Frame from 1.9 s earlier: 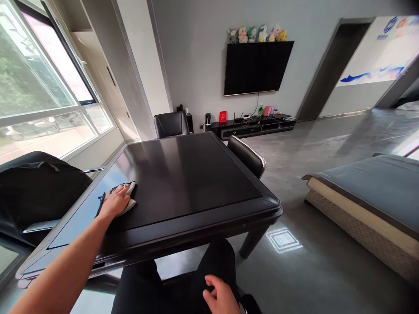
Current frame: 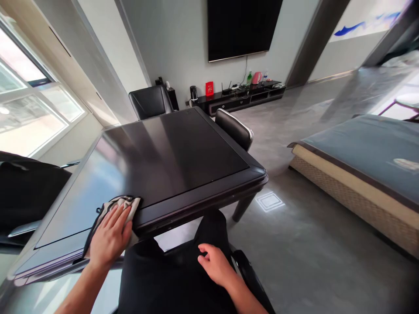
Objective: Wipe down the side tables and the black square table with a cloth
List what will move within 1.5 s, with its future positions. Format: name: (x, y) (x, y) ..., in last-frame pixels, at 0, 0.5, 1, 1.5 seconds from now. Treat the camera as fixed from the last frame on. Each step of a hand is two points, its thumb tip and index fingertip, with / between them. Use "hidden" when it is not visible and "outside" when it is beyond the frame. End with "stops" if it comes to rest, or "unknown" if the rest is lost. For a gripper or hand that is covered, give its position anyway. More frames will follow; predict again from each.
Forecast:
beige cleaning cloth with dark trim: (113, 223) (202, 187) (237, 174) (107, 218)
left hand: (132, 221)/(133, 201) (219, 186)/(215, 174) (252, 173)/(247, 164) (118, 211)/(121, 199)
right hand: (201, 257)/(197, 247) (201, 259)/(197, 249) (201, 260)/(197, 256) (199, 262)/(197, 253)

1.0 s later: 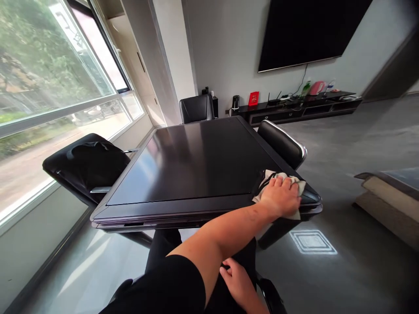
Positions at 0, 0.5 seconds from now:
beige cleaning cloth with dark trim: (280, 192) (153, 197)
left hand: (300, 195)/(295, 183) (161, 195)/(163, 185)

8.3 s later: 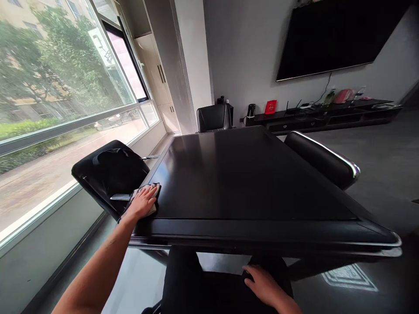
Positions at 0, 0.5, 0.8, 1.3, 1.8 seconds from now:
beige cleaning cloth with dark trim: (145, 200) (203, 205) (222, 207) (160, 212) (131, 218)
left hand: (154, 197)/(156, 187) (220, 207)/(220, 193) (239, 211)/(240, 195) (167, 213)/(171, 198) (141, 215)/(144, 203)

